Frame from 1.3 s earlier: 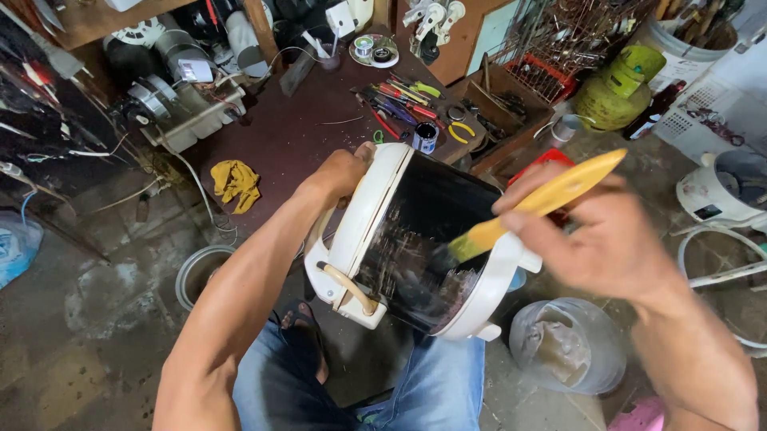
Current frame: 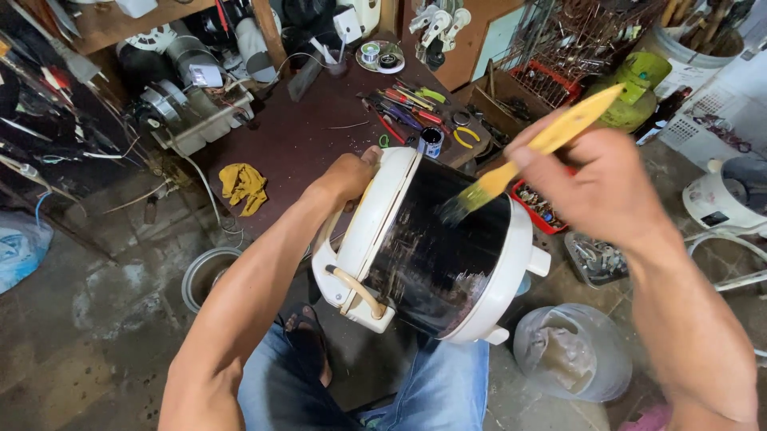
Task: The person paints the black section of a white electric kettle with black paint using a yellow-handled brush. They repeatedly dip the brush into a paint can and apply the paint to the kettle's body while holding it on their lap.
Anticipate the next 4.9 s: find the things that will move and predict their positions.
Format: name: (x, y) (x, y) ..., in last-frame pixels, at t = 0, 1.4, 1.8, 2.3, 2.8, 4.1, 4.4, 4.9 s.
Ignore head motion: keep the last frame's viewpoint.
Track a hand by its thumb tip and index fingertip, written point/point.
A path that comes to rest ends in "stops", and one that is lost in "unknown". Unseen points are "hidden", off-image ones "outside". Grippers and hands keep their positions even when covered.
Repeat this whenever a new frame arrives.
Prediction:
white and black electric kettle: (425, 247) (407, 260) (415, 249) (422, 243) (419, 244) (435, 245) stops
yellow-handled paintbrush: (530, 153) (519, 117) (454, 101) (444, 105) (459, 98) (593, 206) (546, 260) (589, 220)
left hand: (378, 150)/(374, 179) (347, 179)/(352, 198) (341, 179)/(349, 200) (347, 180)/(344, 198) (348, 181)/(348, 199) (369, 165)/(362, 195) (369, 165)/(364, 190) (370, 165)/(357, 184)
right hand: (519, 157)/(511, 151) (527, 109)/(524, 110) (447, 102)/(453, 117) (438, 108)/(446, 123) (451, 100)/(457, 109) (583, 209)/(583, 210) (527, 275)/(519, 263) (569, 238)/(563, 227)

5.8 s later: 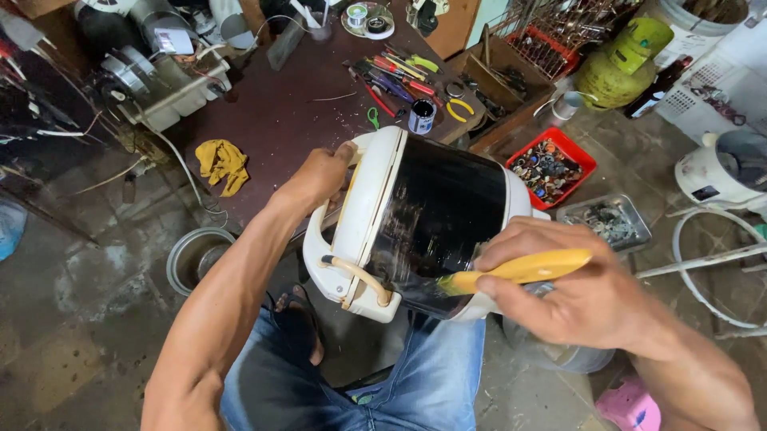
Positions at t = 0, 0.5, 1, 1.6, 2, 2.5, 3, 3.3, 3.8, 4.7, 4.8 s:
yellow-handled paintbrush: (503, 274) (486, 261) (491, 276) (473, 266) (549, 209) (470, 220) (575, 105) (549, 233) (484, 338) (531, 298) (553, 260)
right hand: (484, 282)/(483, 265) (469, 275)/(463, 258) (469, 281)/(472, 265) (453, 274)/(454, 259) (519, 219)/(520, 206) (450, 234)/(448, 230) (558, 98)/(553, 94) (523, 254)/(518, 238) (467, 349)/(472, 326) (502, 314)/(497, 297) (528, 280)/(523, 262)

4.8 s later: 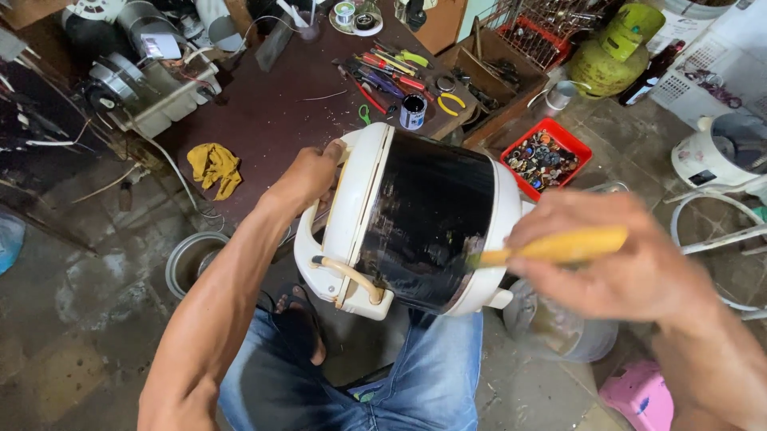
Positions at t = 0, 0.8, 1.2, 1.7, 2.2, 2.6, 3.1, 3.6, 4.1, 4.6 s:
yellow-handled paintbrush: (539, 250) (462, 296) (462, 282) (474, 274) (483, 267) (496, 255) (510, 241) (530, 217) (546, 190) (551, 240)
right hand: (515, 271)/(510, 253) (453, 318)/(455, 299) (453, 303)/(458, 288) (462, 297)/(468, 285) (471, 289)/(472, 276) (486, 276)/(486, 262) (497, 265)/(503, 253) (513, 245)/(510, 235) (533, 213)/(526, 203) (528, 273)/(515, 255)

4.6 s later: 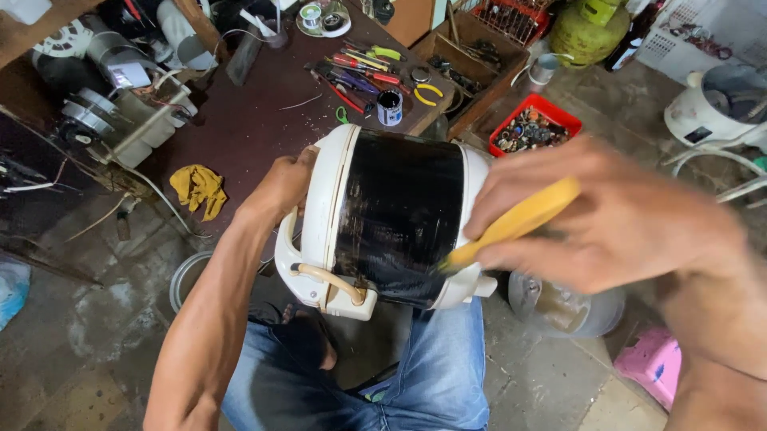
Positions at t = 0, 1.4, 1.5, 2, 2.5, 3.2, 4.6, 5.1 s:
white and black electric kettle: (387, 220) (387, 221) (387, 222) (392, 223) (395, 224) (382, 244) (380, 218) (381, 214)
yellow-handled paintbrush: (506, 227) (482, 188) (498, 151) (487, 167) (510, 114) (483, 40) (397, 69) (408, 65)
left hand: (312, 145)/(315, 191) (310, 146)/(316, 186) (309, 146)/(316, 179) (311, 144)/(316, 171) (313, 143)/(311, 164) (297, 172)/(304, 193) (296, 165)/(315, 189) (295, 161)/(309, 183)
right hand: (485, 264)/(474, 247) (473, 201)/(460, 192) (487, 164)/(478, 159) (475, 184)/(464, 174) (498, 121)/(486, 117) (476, 46)/(477, 45) (392, 75)/(399, 87) (401, 67)/(405, 79)

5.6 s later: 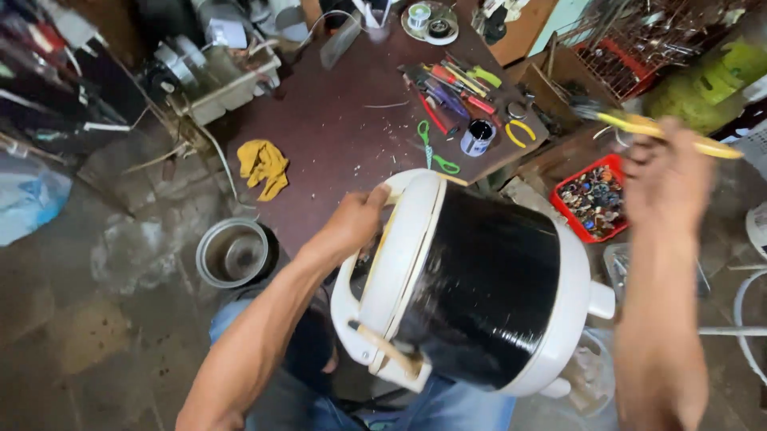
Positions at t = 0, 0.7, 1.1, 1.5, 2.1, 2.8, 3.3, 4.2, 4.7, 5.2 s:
white and black electric kettle: (465, 285) (479, 285) (484, 285) (483, 285) (479, 286) (477, 287) (476, 289) (481, 287) (481, 288) (481, 281)
yellow-handled paintbrush: (653, 131) (592, 408) (560, 397) (564, 383) (563, 379) (585, 365) (605, 347) (630, 298) (688, 215) (622, 422)
left hand: (385, 186)/(392, 214) (397, 183)/(391, 207) (402, 182)/(395, 204) (402, 182)/(391, 199) (402, 182)/(393, 201) (402, 181)/(399, 206) stops
right hand: (663, 123)/(664, 129) (550, 402)/(569, 398) (523, 397)/(541, 392) (527, 381)/(544, 373) (523, 374)/(543, 371) (545, 359)/(567, 357) (564, 340)/(583, 342) (604, 294)/(621, 289) (673, 196)/(686, 200) (578, 405)/(603, 403)

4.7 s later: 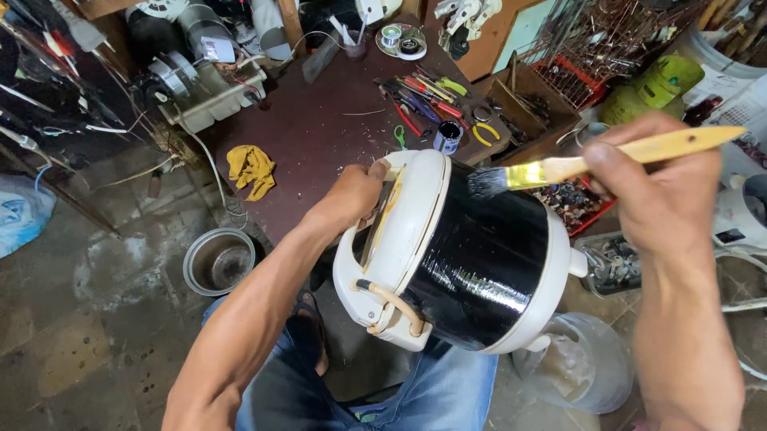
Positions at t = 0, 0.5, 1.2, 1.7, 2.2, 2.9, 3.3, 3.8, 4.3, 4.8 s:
yellow-handled paintbrush: (602, 159) (558, 315) (574, 317) (527, 302) (500, 304) (494, 311) (499, 321) (512, 338) (515, 349) (512, 348)
right hand: (589, 146)/(599, 147) (525, 309)/(544, 305) (545, 310)/(564, 298) (505, 305)/(514, 296) (472, 315)/(481, 304) (461, 322)/(473, 311) (466, 332)/(481, 319) (481, 344)/(494, 332) (485, 355)/(497, 343) (487, 351)/(499, 342)

